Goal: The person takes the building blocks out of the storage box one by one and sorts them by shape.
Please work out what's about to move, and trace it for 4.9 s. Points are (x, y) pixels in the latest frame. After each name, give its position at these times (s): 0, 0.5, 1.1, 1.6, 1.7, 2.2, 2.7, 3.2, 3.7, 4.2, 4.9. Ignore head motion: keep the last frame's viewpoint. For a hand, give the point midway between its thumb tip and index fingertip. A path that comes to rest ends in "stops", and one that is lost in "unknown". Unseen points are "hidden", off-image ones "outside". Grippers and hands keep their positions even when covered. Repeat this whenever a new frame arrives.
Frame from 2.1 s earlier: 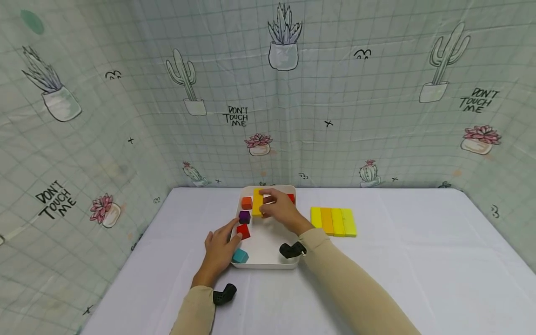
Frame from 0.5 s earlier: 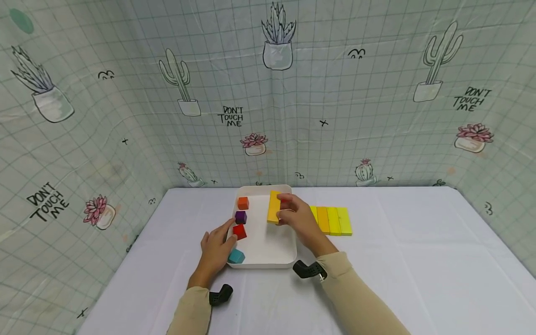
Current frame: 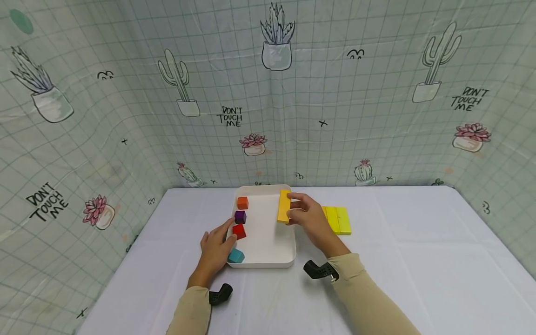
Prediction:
long yellow-orange block: (284, 207) (304, 207) (319, 204) (336, 205) (339, 205) (351, 213) (356, 218) (356, 219) (355, 221) stops
right hand: (289, 203) (308, 201) (324, 200) (342, 199) (344, 199) (356, 206) (360, 211) (360, 213) (358, 215) (358, 218) (358, 220)

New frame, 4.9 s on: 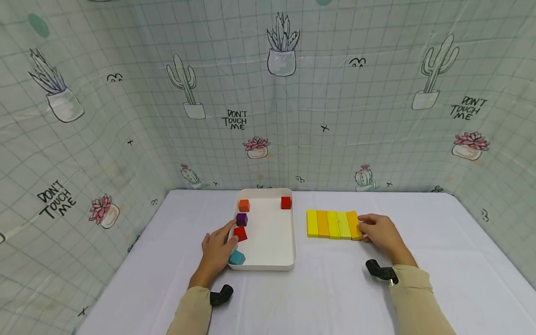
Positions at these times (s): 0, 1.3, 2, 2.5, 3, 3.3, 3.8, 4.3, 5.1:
right hand: (358, 221) (357, 208) (307, 208) (284, 209) (267, 219) (261, 222) (255, 234) (247, 244) (243, 253)

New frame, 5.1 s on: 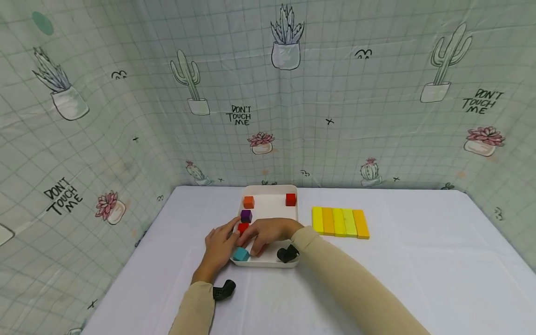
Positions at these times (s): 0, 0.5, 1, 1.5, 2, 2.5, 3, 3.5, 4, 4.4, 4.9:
teal cube: (241, 254) (243, 254) (242, 254) (244, 248) (254, 234) (267, 223) (275, 224) (290, 223) (308, 225) (316, 229) (320, 239)
right hand: (246, 249) (248, 250) (248, 252) (248, 246) (257, 231) (269, 220) (278, 220) (293, 220) (311, 222) (318, 227) (323, 236)

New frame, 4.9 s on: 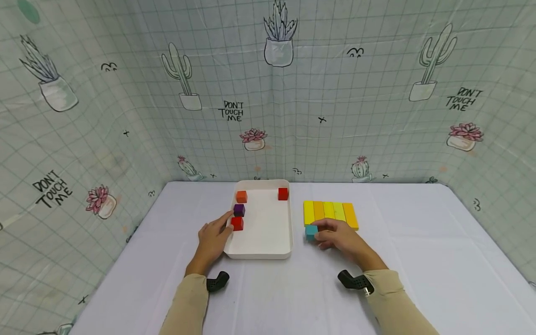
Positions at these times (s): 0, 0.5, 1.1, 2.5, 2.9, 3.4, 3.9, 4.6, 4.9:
right hand: (314, 230) (313, 234) (313, 235) (314, 236) (314, 237) (315, 234) (311, 216) (273, 206) (264, 208)

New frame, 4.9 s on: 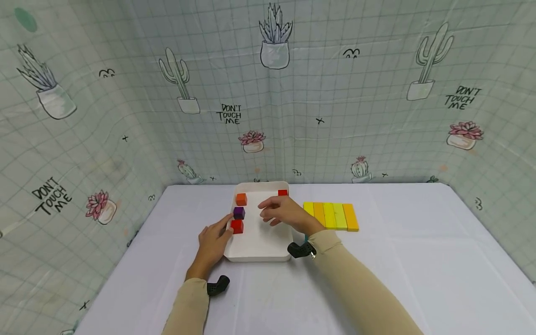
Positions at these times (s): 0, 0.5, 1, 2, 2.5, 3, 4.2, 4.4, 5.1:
red cube: (237, 226) (237, 226) (237, 226) (237, 226) (237, 227) (237, 226) (248, 216) (251, 214) (263, 213)
right hand: (263, 210) (255, 212) (250, 216) (243, 223) (242, 225) (242, 225) (253, 214) (255, 211) (268, 210)

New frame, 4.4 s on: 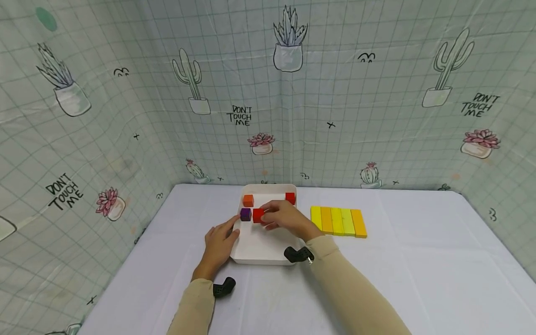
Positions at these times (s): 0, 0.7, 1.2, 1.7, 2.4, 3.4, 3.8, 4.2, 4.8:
red cube: (259, 216) (271, 215) (276, 217) (283, 219) (297, 226) (321, 233) (328, 235) (330, 238) (332, 245)
right hand: (263, 213) (276, 212) (281, 215) (287, 216) (300, 223) (325, 230) (332, 232) (335, 235) (337, 241)

